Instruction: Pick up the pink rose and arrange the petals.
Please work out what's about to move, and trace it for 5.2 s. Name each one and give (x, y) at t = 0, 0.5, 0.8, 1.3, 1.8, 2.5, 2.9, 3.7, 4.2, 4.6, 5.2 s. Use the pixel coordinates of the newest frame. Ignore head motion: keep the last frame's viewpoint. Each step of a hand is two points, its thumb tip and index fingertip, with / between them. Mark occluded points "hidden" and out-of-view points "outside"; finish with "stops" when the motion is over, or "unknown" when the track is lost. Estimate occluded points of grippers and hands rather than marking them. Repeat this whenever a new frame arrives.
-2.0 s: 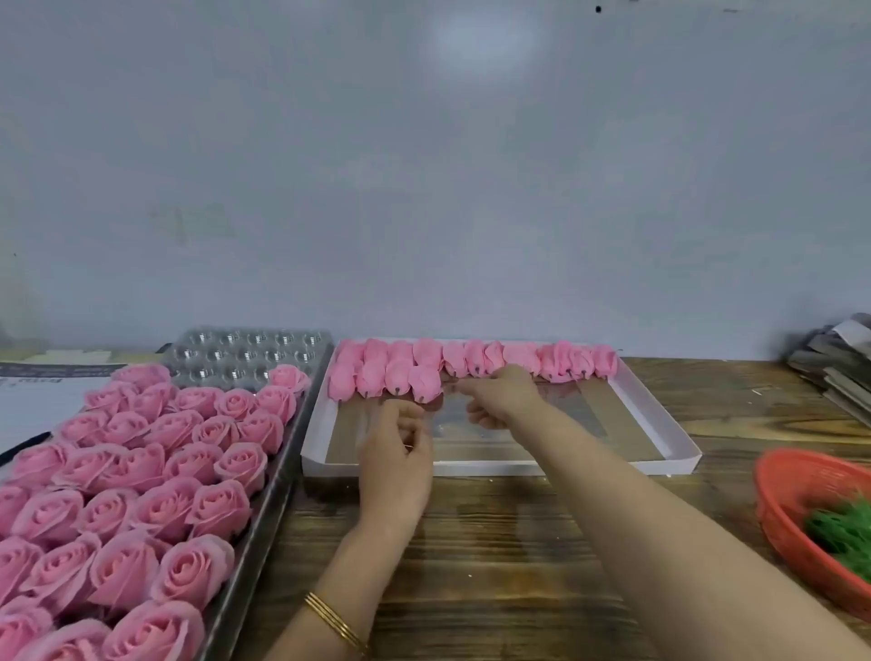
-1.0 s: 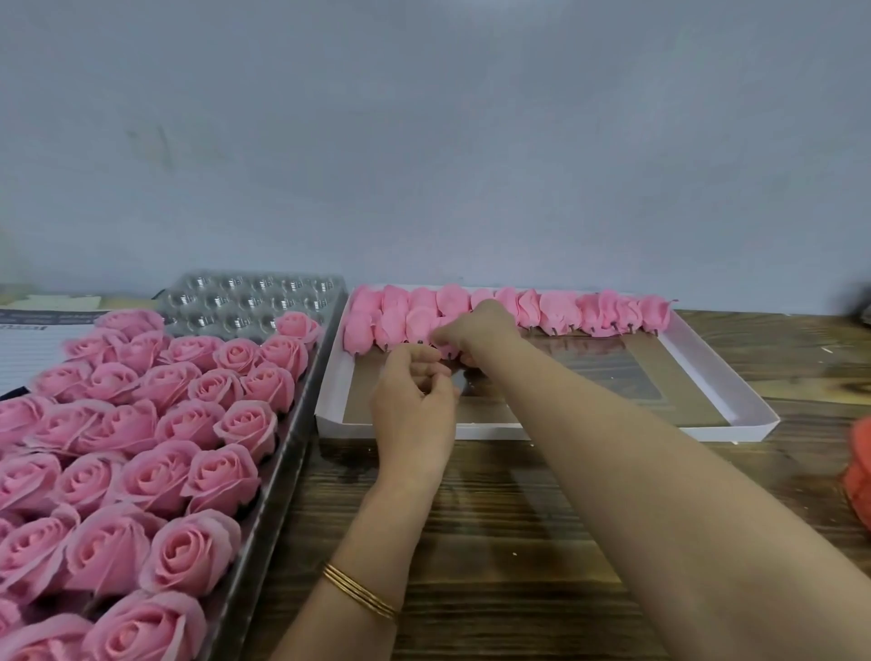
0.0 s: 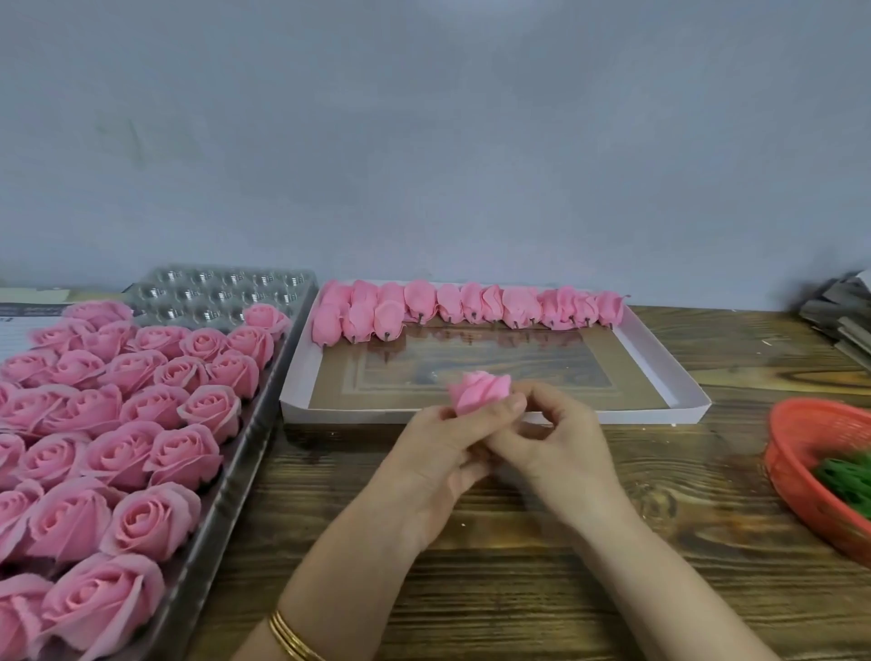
pink rose bud: (479, 394) (466, 430) (462, 430) (461, 433) (451, 428) (457, 432) (467, 455) (452, 440) (454, 441) (449, 441) (455, 447)
left hand: (529, 408)/(524, 404) (518, 440)/(526, 425) (511, 433)/(520, 429) (512, 449)/(511, 438) (504, 426)/(507, 432) (505, 430)/(514, 429) (510, 454)/(516, 440) (500, 423)/(492, 439) (507, 438)/(496, 436) (511, 433)/(505, 445) (516, 443)/(510, 450)
right hand: (470, 427)/(479, 408) (462, 477)/(501, 393) (460, 482)/(480, 407) (451, 490)/(493, 387) (441, 494)/(485, 401) (484, 466)/(480, 413) (470, 439)/(464, 436) (489, 455)/(472, 436) (437, 489)/(451, 430) (446, 485)/(437, 439) (445, 491)/(447, 432)

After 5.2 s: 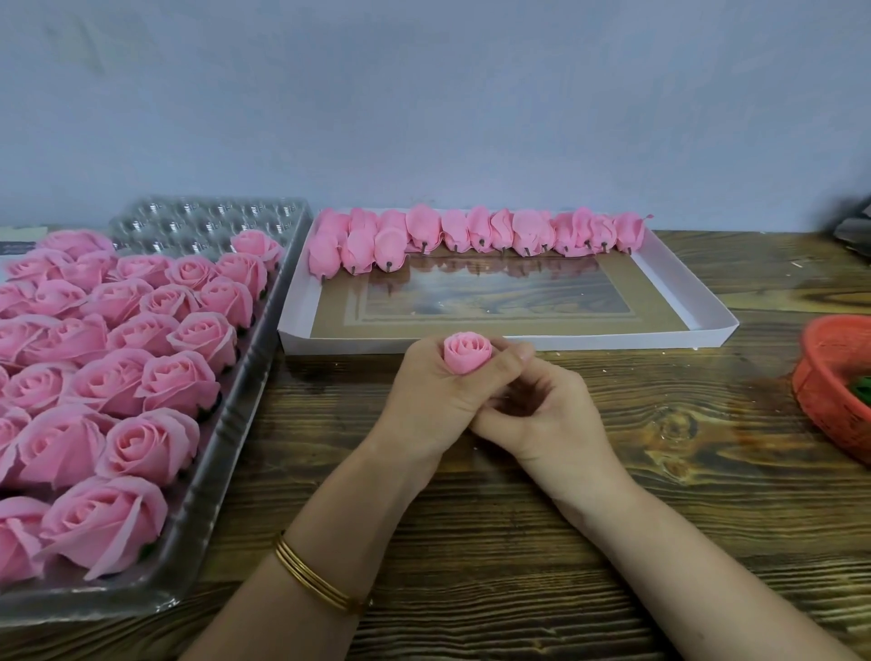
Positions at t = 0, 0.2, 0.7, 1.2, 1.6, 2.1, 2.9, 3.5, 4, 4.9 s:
pink rose bud: (467, 353) (468, 352) (477, 367) (479, 371) (466, 359) (444, 343) (451, 346) (458, 352) stops
left hand: (532, 359)/(525, 368) (524, 355)/(525, 357) (530, 364)/(522, 370) (541, 373)/(524, 369) (528, 372)/(514, 365) (503, 338)/(501, 344) (522, 347)/(514, 355) (524, 347)/(523, 353) (516, 339)/(505, 378) (523, 340)/(516, 351)
right hand: (456, 414)/(456, 351) (459, 415)/(447, 359) (492, 355)/(485, 356) (472, 367)/(476, 360) (517, 339)/(474, 343) (472, 408)/(475, 356) (456, 404)/(460, 365) (453, 406)/(457, 361) (453, 402)/(467, 368) (467, 408)/(468, 391)

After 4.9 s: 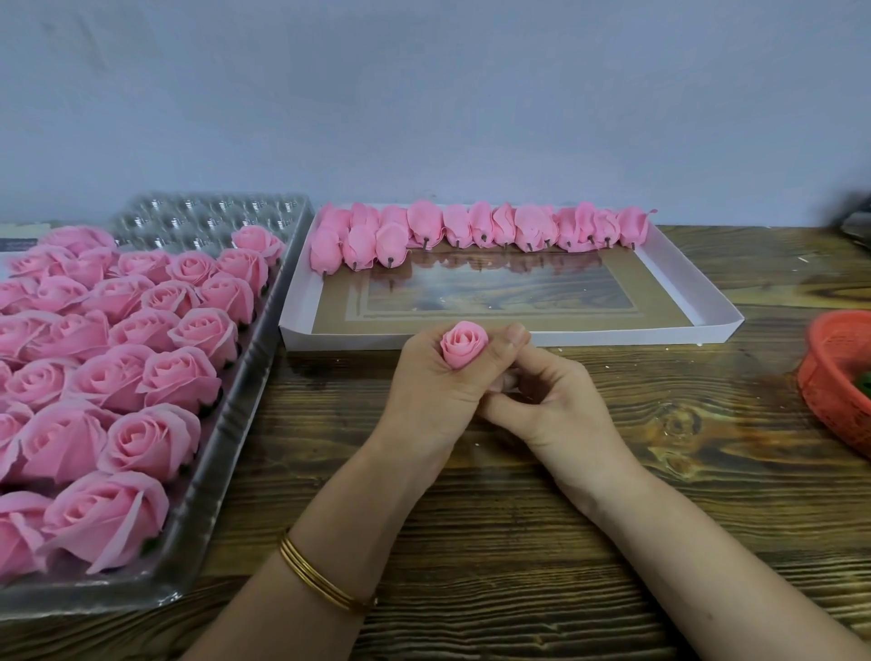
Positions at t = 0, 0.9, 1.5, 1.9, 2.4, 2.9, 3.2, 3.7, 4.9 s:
pink rose bud: (463, 345) (478, 370) (462, 352) (441, 345) (446, 341) (454, 342) (454, 339) (459, 340) (479, 367)
left hand: (525, 336)/(517, 346) (537, 362)/(514, 381) (520, 343)/(517, 353) (501, 317)/(485, 349) (514, 333)/(508, 332) (523, 340)/(501, 309) (518, 335)/(510, 315) (523, 345)/(518, 326) (526, 366)/(520, 364)
right hand: (468, 403)/(469, 387) (480, 360)/(491, 352) (515, 336)/(482, 345) (445, 409)/(467, 378) (447, 395)/(463, 389) (449, 403)/(473, 399) (448, 397)/(449, 391) (448, 404)/(461, 394) (498, 335)/(463, 350)

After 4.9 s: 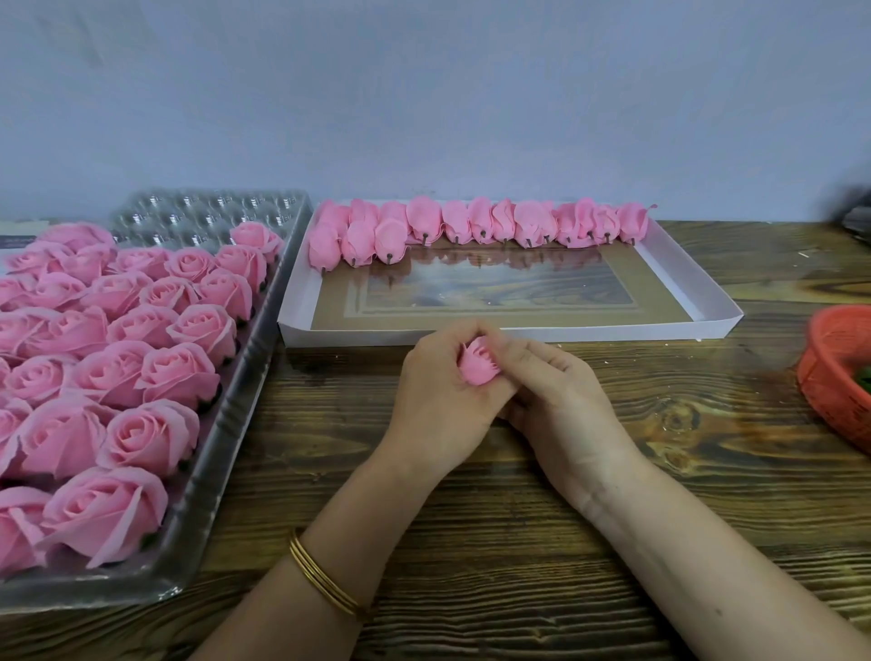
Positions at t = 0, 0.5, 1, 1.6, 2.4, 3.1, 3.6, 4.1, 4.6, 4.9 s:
pink rose bud: (478, 363) (447, 338) (450, 337) (451, 335) (454, 342) (475, 368) (467, 353) hidden hidden hidden
left hand: (524, 362)/(519, 359) (501, 331)/(491, 335) (508, 330)/(497, 327) (519, 336)/(509, 322) (507, 343)/(500, 337) (520, 382)/(521, 365) (510, 351)/(501, 354) unknown
right hand: (497, 330)/(461, 346) (441, 411)/(462, 381) (448, 399)/(479, 395) (452, 384)/(464, 395) (493, 393)/(450, 373) (474, 357)/(454, 368) (495, 320)/(473, 367) unknown

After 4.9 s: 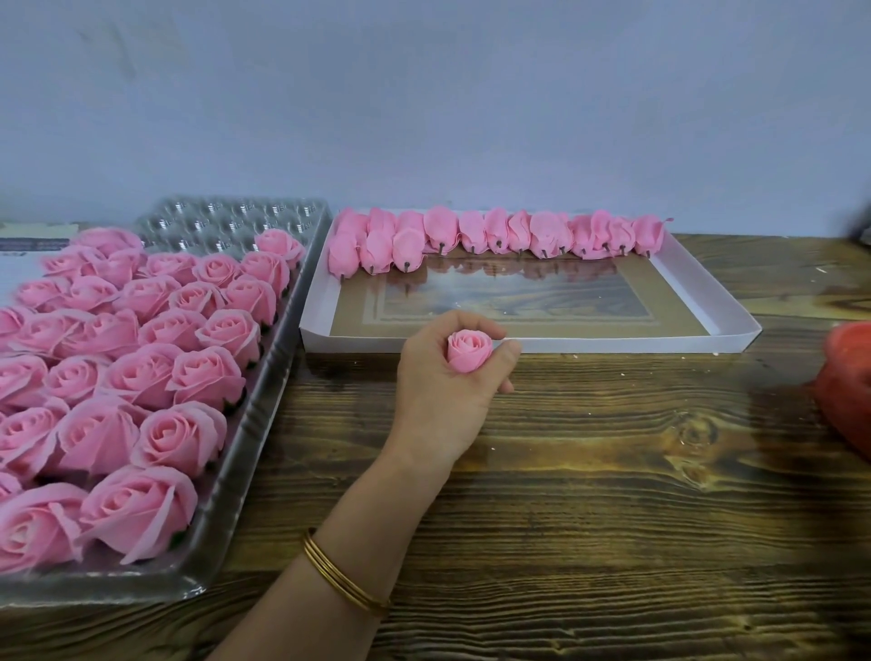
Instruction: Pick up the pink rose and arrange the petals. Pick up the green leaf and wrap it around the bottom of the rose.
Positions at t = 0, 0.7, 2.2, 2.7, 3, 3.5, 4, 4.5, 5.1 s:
pink rose bud: hidden hidden (467, 350) (465, 349) (458, 346) (434, 335) (442, 342) (456, 350) (449, 344)
green plastic leaf calyx: hidden hidden (759, 368) (767, 326) (625, 323) (508, 385) (485, 394) (485, 392) (478, 385)

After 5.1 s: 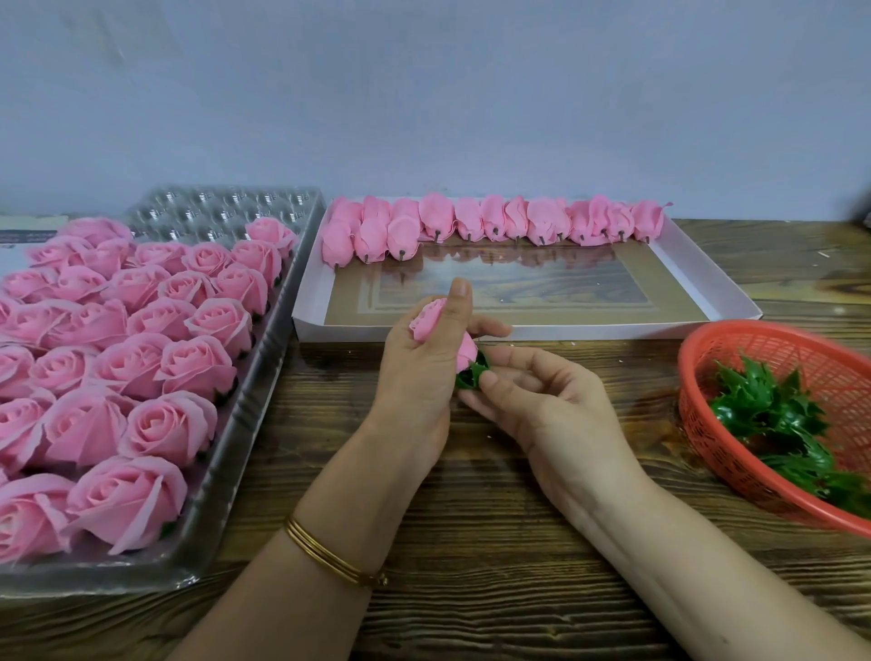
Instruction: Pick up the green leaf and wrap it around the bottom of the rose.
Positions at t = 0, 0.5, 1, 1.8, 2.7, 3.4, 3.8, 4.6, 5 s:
pink rose bud: (442, 331) (446, 331) (447, 331) (450, 332) (455, 334) (459, 336) (463, 338) stops
left hand: (468, 281)/(484, 312) (473, 284)/(484, 310) (476, 286)/(486, 313) (472, 283)/(502, 311) (469, 285)/(494, 333) (476, 288)/(507, 329) (481, 291)/(516, 332) (487, 294)/(517, 336) (497, 301)/(525, 336)

